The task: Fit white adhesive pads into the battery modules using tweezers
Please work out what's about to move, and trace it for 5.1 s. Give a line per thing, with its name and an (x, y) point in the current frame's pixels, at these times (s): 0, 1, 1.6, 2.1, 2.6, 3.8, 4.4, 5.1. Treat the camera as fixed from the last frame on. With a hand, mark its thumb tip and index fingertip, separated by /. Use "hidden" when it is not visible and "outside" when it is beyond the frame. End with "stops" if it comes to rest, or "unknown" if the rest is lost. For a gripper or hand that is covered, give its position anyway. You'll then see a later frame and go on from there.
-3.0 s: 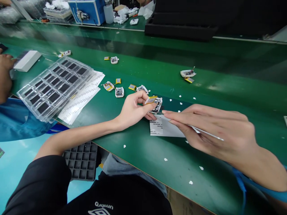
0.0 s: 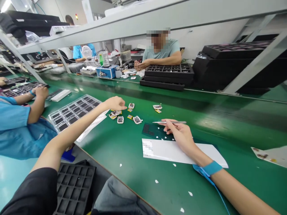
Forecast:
metal tweezers: (170, 122) (170, 123) (165, 141) (158, 143) (164, 140) (163, 149) (167, 143) (165, 126)
white module with yellow battery: (157, 107) (145, 121) (146, 134) (144, 134) (147, 136) (147, 136) (148, 138) (150, 139)
left hand: (125, 108)/(122, 110) (151, 118)/(147, 119) (151, 135)/(153, 133) (147, 134)/(153, 134) (149, 133)/(155, 135) (150, 134)/(147, 132) (153, 138)/(145, 136) (154, 139)/(154, 139)
right hand: (165, 120)/(160, 124) (164, 120)/(161, 124) (152, 135)/(150, 131) (153, 136)/(145, 136) (154, 132)/(150, 132) (159, 139)/(150, 133) (154, 136)/(147, 135) (156, 123)/(161, 139)

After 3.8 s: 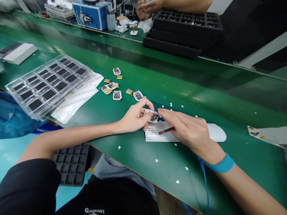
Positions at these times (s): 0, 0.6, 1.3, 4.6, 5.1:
metal tweezers: (168, 130) (175, 125) (181, 106) hidden hidden
white module with yellow battery: (152, 116) (154, 119) (157, 121) hidden hidden
left hand: (156, 114)/(151, 111) (159, 120)/(149, 116) (163, 121)/(161, 120) unknown
right hand: (164, 119)/(155, 112) (160, 117)/(151, 115) (171, 101)/(169, 120) unknown

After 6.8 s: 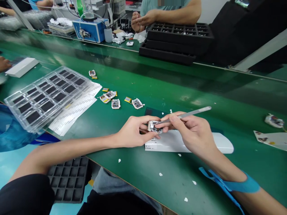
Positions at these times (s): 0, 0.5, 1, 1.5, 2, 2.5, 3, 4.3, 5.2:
metal tweezers: (183, 116) (185, 119) (179, 115) (179, 115) (183, 112) (182, 128) (181, 152) (174, 151) (193, 127)
white module with yellow battery: (155, 127) (153, 127) (151, 117) (152, 127) (153, 132) (147, 103) (151, 114) (150, 118) (150, 113)
left hand: (158, 135)/(163, 123) (156, 128)/(161, 123) (151, 112)/(151, 115) (153, 123)/(155, 125) (155, 134)/(156, 135) (150, 105)/(147, 109) (160, 118)/(144, 116) (156, 121)/(142, 120) (155, 118)/(149, 115)
right hand: (169, 115)/(160, 127) (166, 118)/(164, 135) (162, 115)/(160, 123) (163, 117)/(160, 124) (174, 112)/(167, 113) (128, 109)/(121, 105) (167, 135)/(157, 130) (157, 135)/(149, 130) (169, 119)/(160, 115)

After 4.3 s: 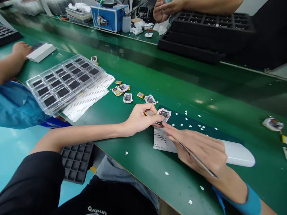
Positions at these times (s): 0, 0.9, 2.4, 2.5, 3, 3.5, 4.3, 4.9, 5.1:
metal tweezers: (191, 153) (216, 131) (280, 115) (278, 115) outside (235, 120) (204, 121) (185, 121) (195, 120)
white module with yellow battery: (163, 116) (164, 111) (217, 107) stops
white module with yellow battery: (273, 124) (273, 124) (253, 115) (254, 113) (229, 100) (172, 125) (168, 122) (163, 123) (166, 121)
left hand: (171, 119)/(155, 117) (170, 116)/(163, 113) (166, 132)/(169, 135) (167, 132)/(169, 135) (174, 133)/(182, 118) (179, 120)/(174, 129) (170, 121)/(175, 122) (163, 120)/(168, 123) (168, 117)/(171, 120)
right hand: (170, 134)/(166, 127) (187, 119)/(178, 114) (240, 115)/(260, 118) (240, 115)/(261, 119) (214, 108)/(242, 128) (184, 127)/(186, 129) (176, 128)/(172, 119) (170, 127)/(162, 120) (175, 123)/(170, 120)

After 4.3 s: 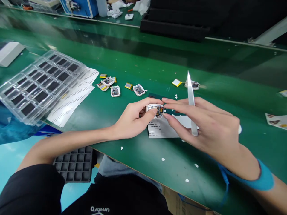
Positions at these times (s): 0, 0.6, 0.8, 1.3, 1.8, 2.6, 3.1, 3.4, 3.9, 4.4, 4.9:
metal tweezers: (191, 103) (174, 106) (183, 104) (185, 103) (184, 104) (181, 103) (181, 103) (182, 109) (178, 110) (205, 101) (190, 107)
white module with yellow battery: (155, 110) (152, 113) (153, 110) (154, 119) (153, 117) (153, 115) (154, 116) (156, 117) (157, 121) (152, 121) (151, 124)
left hand: (159, 109)/(164, 108) (153, 109)/(159, 111) (157, 105)/(161, 107) (162, 114)/(160, 118) (165, 111)/(159, 114) (156, 115)/(153, 111) (159, 115)/(155, 114) (161, 116)/(155, 115) (168, 125)/(161, 116) (156, 122)/(158, 124) (151, 129)/(152, 131)
right hand: (166, 114)/(160, 106) (161, 115)/(152, 110) (164, 110)/(159, 108) (168, 110)/(159, 107) (166, 113)/(156, 107) (170, 110)/(159, 109) (168, 112)/(154, 108) (163, 114)/(154, 111) (161, 116)/(157, 113) (199, 88)/(198, 129) (169, 105)/(171, 118)

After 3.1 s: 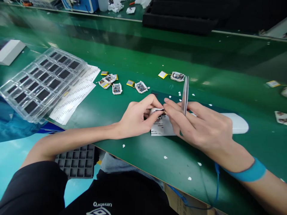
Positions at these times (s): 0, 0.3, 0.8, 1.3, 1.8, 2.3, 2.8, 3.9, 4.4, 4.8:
metal tweezers: (185, 100) (186, 107) (183, 107) (211, 98) (195, 104) (184, 105) (185, 105) (187, 104) (183, 105) (188, 101)
white module with yellow battery: (157, 114) (159, 115) (160, 119) (155, 119) (153, 122) (152, 125) (153, 124) (159, 126) (157, 126) (161, 122)
left hand: (162, 113)/(158, 111) (164, 114)/(158, 113) (171, 123)/(164, 114) (159, 120)/(161, 122) (153, 127)/(155, 129) (154, 124)/(155, 126) (156, 124)/(156, 125) (157, 125)/(158, 126) (159, 125)/(161, 125) (166, 121)/(167, 121)
right hand: (171, 110)/(157, 105) (166, 112)/(156, 108) (164, 113)/(160, 111) (206, 84)/(203, 127) (173, 102)/(174, 116) (177, 95)/(172, 112) (178, 97)/(170, 113) (182, 94)/(174, 111) (177, 98)/(170, 114) (183, 95)/(173, 108)

